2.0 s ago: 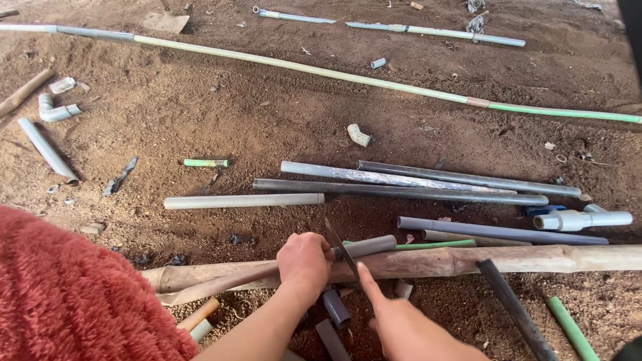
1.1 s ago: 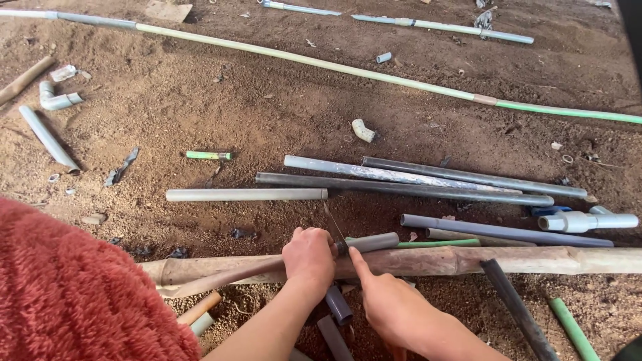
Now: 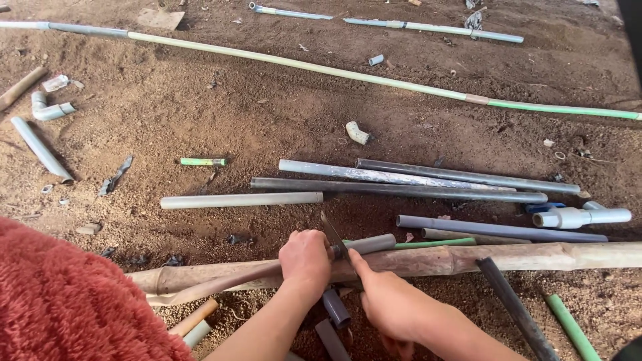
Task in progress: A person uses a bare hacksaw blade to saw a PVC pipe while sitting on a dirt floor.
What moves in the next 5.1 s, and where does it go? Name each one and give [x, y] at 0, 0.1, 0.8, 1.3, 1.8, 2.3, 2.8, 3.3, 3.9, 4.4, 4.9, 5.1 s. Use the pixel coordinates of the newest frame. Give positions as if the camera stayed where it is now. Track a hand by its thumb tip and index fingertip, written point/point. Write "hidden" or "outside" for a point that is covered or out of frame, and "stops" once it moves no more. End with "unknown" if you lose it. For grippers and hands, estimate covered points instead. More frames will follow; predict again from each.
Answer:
hacksaw blade: [342, 245] [349, 260] [344, 255] [349, 262] [349, 266] [345, 262] [349, 258] [350, 266] [348, 260] [346, 262] [346, 263] [339, 245]
right hand: [380, 298]/[359, 254] [377, 316]/[362, 265] [379, 317]/[359, 264] [385, 325]/[365, 272] [398, 343]/[367, 274] [387, 344]/[358, 270] [394, 325]/[364, 268] [403, 345]/[361, 273] [399, 338]/[360, 270] [396, 346]/[357, 271] [390, 350]/[360, 271] [383, 306]/[349, 252]

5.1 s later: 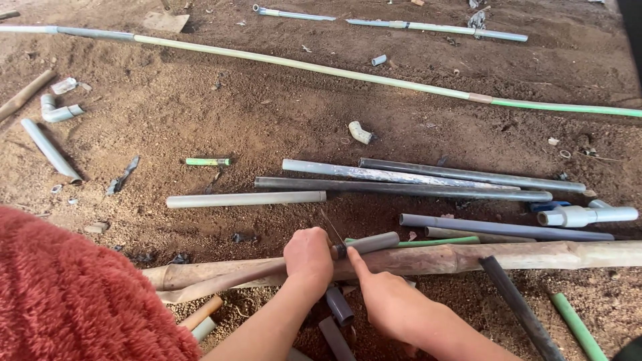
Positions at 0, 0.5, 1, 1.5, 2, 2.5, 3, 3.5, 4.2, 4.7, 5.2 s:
right hand: [387, 303]/[352, 250] [384, 294]/[354, 247] [381, 297]/[351, 244] [386, 289]/[355, 247] [381, 299]/[351, 244] [392, 300]/[355, 248] [388, 302]/[356, 247] [392, 310]/[355, 248] [393, 318]/[362, 254] [396, 312]/[364, 257] [394, 311]/[365, 254]

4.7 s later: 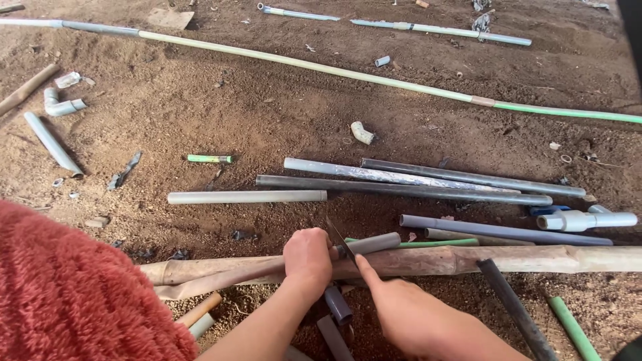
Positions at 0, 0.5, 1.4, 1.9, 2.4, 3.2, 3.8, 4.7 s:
hacksaw blade: [349, 252] [349, 249] [347, 244] [346, 244] [346, 246] [346, 249] [343, 242] [363, 265]
right hand: [394, 313]/[363, 258] [392, 312]/[364, 255] [386, 301]/[360, 249] [390, 298]/[357, 249] [397, 305]/[359, 250] [392, 304]/[360, 254] [391, 297]/[353, 246] [409, 330]/[381, 277]

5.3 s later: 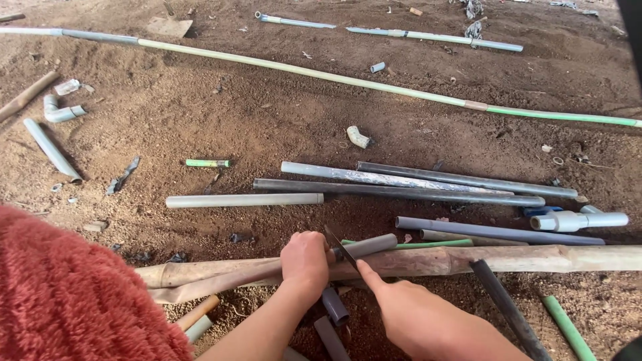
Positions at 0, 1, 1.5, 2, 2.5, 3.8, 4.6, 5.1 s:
hacksaw blade: [349, 259] [347, 256] [346, 255] [350, 260] [345, 250] [358, 263] [345, 249] [343, 247]
right hand: [410, 316]/[362, 267] [420, 311]/[360, 260] [400, 322]/[359, 262] [408, 323]/[360, 269] [398, 317]/[358, 254] [404, 313]/[373, 271] [384, 302]/[359, 256] [387, 293]/[357, 253]

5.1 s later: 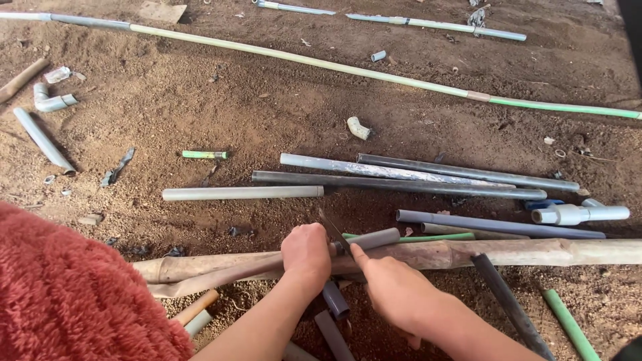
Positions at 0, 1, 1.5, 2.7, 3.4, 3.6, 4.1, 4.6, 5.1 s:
hacksaw blade: [344, 242] [346, 242] [349, 246] [347, 243] [355, 253] [343, 237] stops
right hand: [389, 289]/[358, 248] [390, 291]/[358, 247] [393, 288]/[364, 252] [387, 282]/[359, 245] [408, 304]/[370, 258] [383, 283]/[359, 241] [376, 276]/[355, 242] stops

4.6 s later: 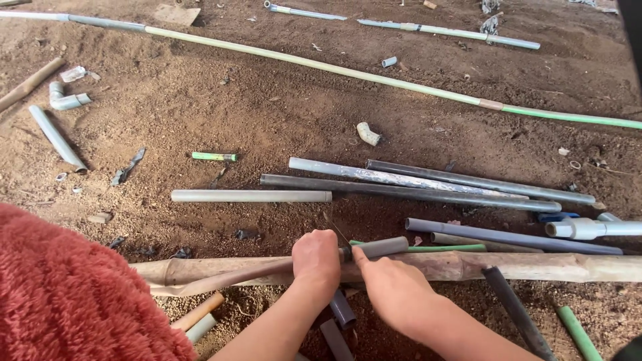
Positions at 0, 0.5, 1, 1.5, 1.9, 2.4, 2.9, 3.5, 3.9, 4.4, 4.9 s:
hacksaw blade: [347, 243] [348, 242] [349, 245] [350, 248] [402, 219] [364, 272] [453, 226] [426, 216] [424, 214] [411, 211] [414, 218]
brownish-gray PVC pipe with a flattened end: [285, 265] [284, 264] [287, 266] [282, 267] [279, 267] [277, 268] [296, 259] [310, 286] [307, 286] [307, 289] [310, 294]
left hand: [325, 250]/[323, 253] [330, 252]/[323, 253] [334, 254]/[325, 255] [333, 255]/[328, 259] [326, 253]/[327, 257] [325, 254]/[324, 256] [339, 263]/[340, 250] [378, 273]/[368, 270] [371, 258]/[361, 266] [363, 256]/[358, 263] [374, 258]/[365, 272]
right hand: [380, 281]/[359, 248] [382, 283]/[358, 247] [386, 284]/[360, 250] [389, 292]/[362, 254] [424, 281]/[426, 217] [388, 323]/[394, 341] [431, 247]/[430, 262] [405, 240]/[401, 257] [409, 236]/[393, 259] [390, 250]/[381, 267] [397, 244]/[385, 274]

